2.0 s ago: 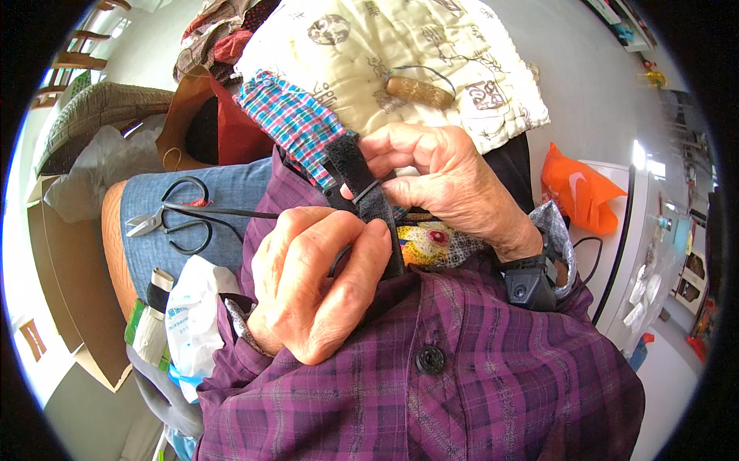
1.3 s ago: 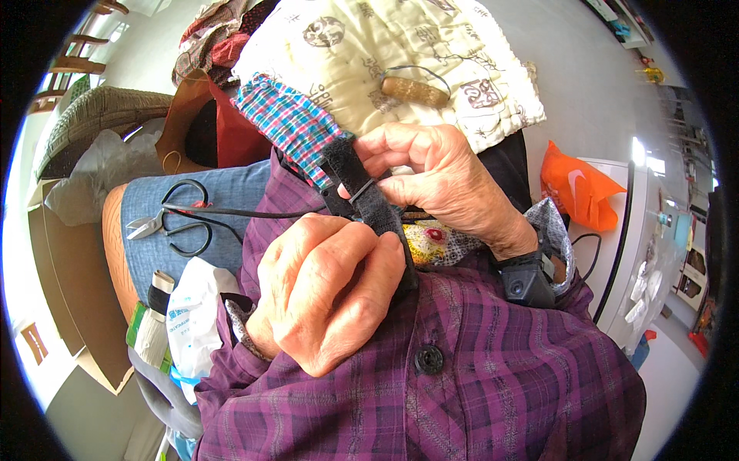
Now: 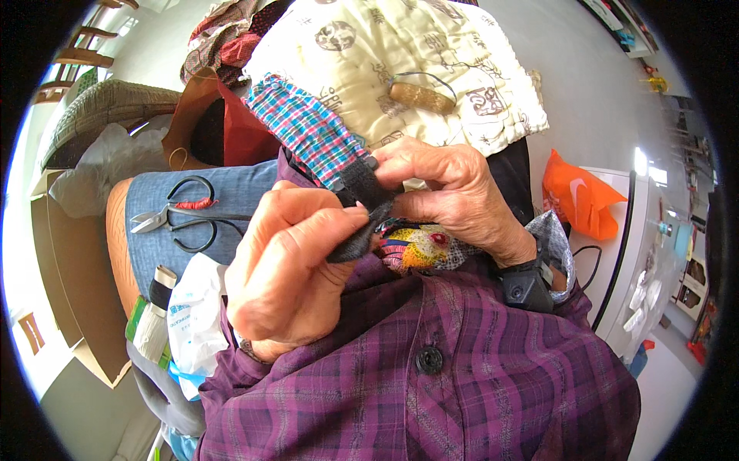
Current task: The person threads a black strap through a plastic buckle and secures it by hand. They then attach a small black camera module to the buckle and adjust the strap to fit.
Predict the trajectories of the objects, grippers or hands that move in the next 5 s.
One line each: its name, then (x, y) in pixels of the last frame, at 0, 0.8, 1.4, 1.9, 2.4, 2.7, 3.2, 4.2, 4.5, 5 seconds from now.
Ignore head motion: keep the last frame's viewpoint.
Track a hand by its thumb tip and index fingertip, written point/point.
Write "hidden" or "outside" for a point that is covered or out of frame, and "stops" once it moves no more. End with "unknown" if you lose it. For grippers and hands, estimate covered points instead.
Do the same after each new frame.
small black camera module with velcro strap and buckle: (363, 198) (378, 210) (361, 135) (353, 145) (341, 137) (326, 136) (322, 130) (359, 153) (349, 160) (345, 162)
left hand: (374, 240)/(357, 210) (361, 244)/(353, 216) (357, 206)/(349, 175) (352, 205)/(344, 178) (301, 157)/(293, 135) (260, 137)/(256, 117) (269, 131)/(261, 108) (324, 140)/(330, 107) (325, 135)/(319, 108) (314, 124)/(314, 111)
right hand: (392, 215)/(373, 187) (401, 247)/(402, 215) (386, 175)/(387, 156) (380, 183)/(382, 165) (382, 153)/(343, 115) (375, 136)/(320, 98) (366, 129)/(314, 93) (371, 148)/(344, 122) (365, 150)/(345, 121) (359, 153)/(344, 122)

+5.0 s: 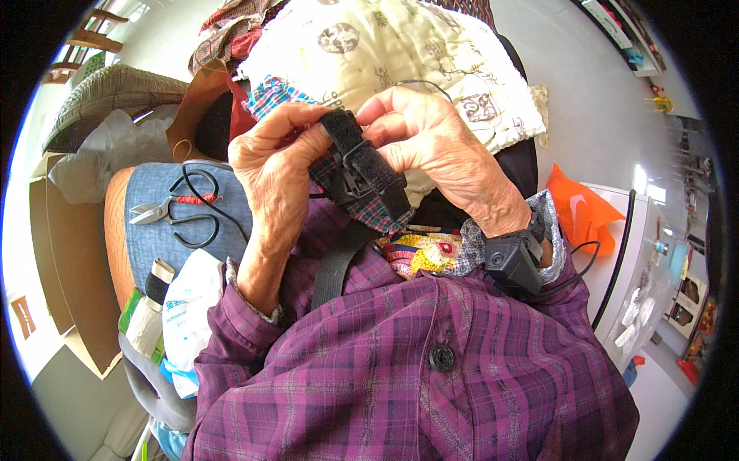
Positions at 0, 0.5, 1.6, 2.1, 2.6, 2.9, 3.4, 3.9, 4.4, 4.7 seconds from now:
small black camera module with velcro strap and buckle: (358, 168) (358, 170) (363, 165) (359, 158) (339, 162) (331, 174) (338, 197) (343, 199) (343, 202) (351, 202)
left hand: (329, 127)/(329, 114) (329, 128)/(329, 113) (363, 189)/(328, 148) (364, 168)/(346, 158) (315, 174)/(295, 148) (311, 193)/(287, 161) (314, 207)/(308, 191) (332, 219)/(320, 202) (337, 224)/(323, 218) (350, 228)/(329, 206)
right hand: (374, 160)/(359, 127) (376, 163)/(359, 130) (370, 163)/(358, 151) (376, 179)/(369, 170) (378, 211)/(374, 184) (365, 219)/(364, 196) (366, 237)/(366, 209) (366, 238)/(362, 214) (363, 245)/(356, 226) (367, 237)/(363, 225)

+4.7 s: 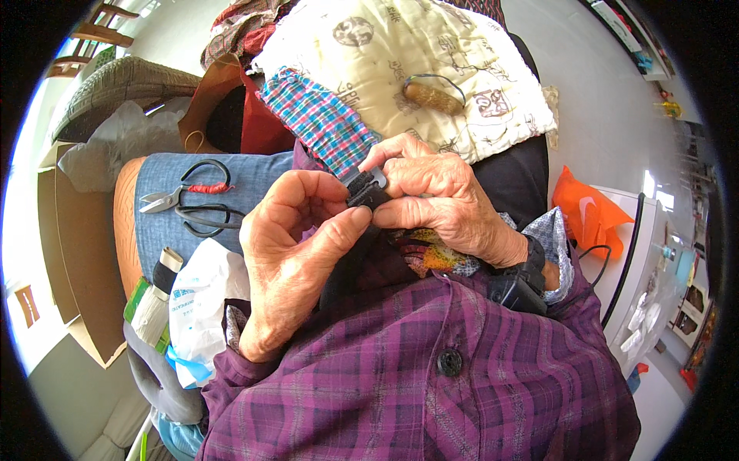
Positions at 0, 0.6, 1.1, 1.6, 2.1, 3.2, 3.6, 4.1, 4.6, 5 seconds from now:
small black camera module with velcro strap and buckle: (366, 190) (381, 182) (381, 154) (371, 152) (340, 139) (335, 169) (327, 172) (339, 183) (348, 194) (354, 210)
left hand: (365, 216)/(344, 194) (358, 204)/(354, 154) (346, 157)/(345, 137) (340, 154)/(335, 121) (368, 208)/(317, 87) (271, 213)/(300, 97) (256, 208)/(311, 109) (350, 201)/(346, 168) (337, 179)/(335, 168) (343, 184)/(346, 171)
right hand: (382, 226)/(377, 214) (403, 233)/(415, 203) (446, 117)/(368, 115) (442, 110)/(369, 104) (437, 93)/(376, 86) (391, 104)/(359, 130) (392, 119)/(370, 161) (382, 132)/(374, 176) (391, 130)/(384, 182) (381, 143)/(381, 187)

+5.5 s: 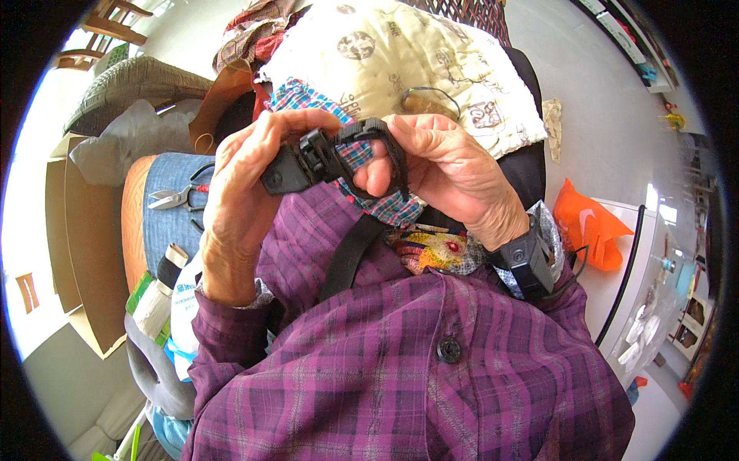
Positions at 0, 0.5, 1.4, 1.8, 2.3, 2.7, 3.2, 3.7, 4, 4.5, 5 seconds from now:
small black camera module with velcro strap and buckle: (330, 158) (326, 126) (329, 98) (339, 98) (337, 101) (343, 97) (356, 119) (349, 114) (349, 116) (351, 119) (364, 135)
left hand: (270, 120)/(326, 112) (302, 142)/(313, 96) (281, 78)/(318, 69) (303, 72)/(335, 69) (302, 71)/(332, 76) (300, 79)/(294, 77) (330, 131)/(354, 94) (327, 127)/(340, 93) (337, 131)/(342, 108) (353, 144)/(339, 128) (369, 162)/(352, 143)
right hand: (405, 111)/(376, 151) (416, 106)/(368, 117) (419, 96)/(367, 96) (385, 147)/(374, 93) (376, 141)/(366, 97) (379, 127)/(370, 95) (380, 142)/(364, 100) (373, 118)/(355, 86) (372, 123)/(367, 89) (371, 156)/(380, 111) (402, 145)/(408, 128)

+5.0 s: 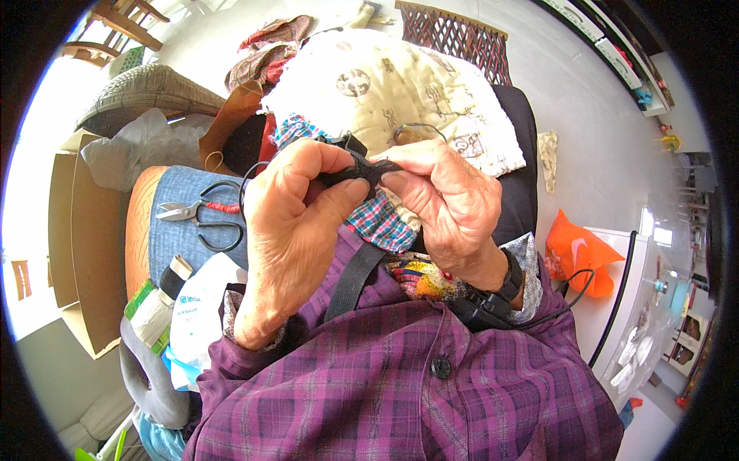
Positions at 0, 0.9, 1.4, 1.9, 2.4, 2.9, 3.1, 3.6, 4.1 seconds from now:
small black camera module with velcro strap and buckle: (356, 166) (356, 174) (356, 169) (338, 165) (341, 166) (346, 182) (345, 182) (350, 188) (354, 180)
left hand: (359, 189)/(345, 172) (350, 224)/(339, 199) (345, 223)/(335, 192) (322, 187)/(315, 159) (324, 184)/(320, 160) (335, 186)/(338, 186) (337, 190)/(337, 197) (323, 196)/(330, 194) (325, 190)/(332, 188)
right hand: (387, 175)/(393, 160) (435, 124)/(424, 126) (458, 105)/(443, 108) (415, 109)/(414, 106) (410, 112)/(414, 112) (413, 111)/(404, 116) (412, 115)/(400, 120) (418, 119)/(395, 132) (423, 117)/(391, 128)

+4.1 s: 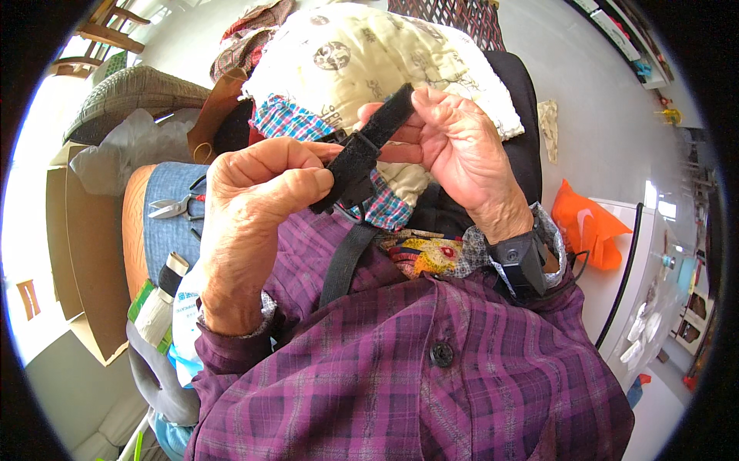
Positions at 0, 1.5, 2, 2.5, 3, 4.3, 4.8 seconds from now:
small black camera module with velcro strap and buckle: (356, 161) (371, 133) (387, 124) (400, 127) (399, 137) (395, 141) (390, 151)
left hand: (323, 174)/(332, 172) (343, 146)/(355, 115) (369, 127)/(371, 118) (389, 126)/(388, 127) (395, 129)/(392, 130) (386, 128)/(388, 130) (387, 118)/(391, 132)
right hand: (427, 88)/(392, 102) (452, 63)/(420, 72) (458, 64)/(435, 69) (434, 93)/(437, 84) (426, 131)/(422, 112) (416, 145)/(405, 117) (422, 153)/(397, 120)

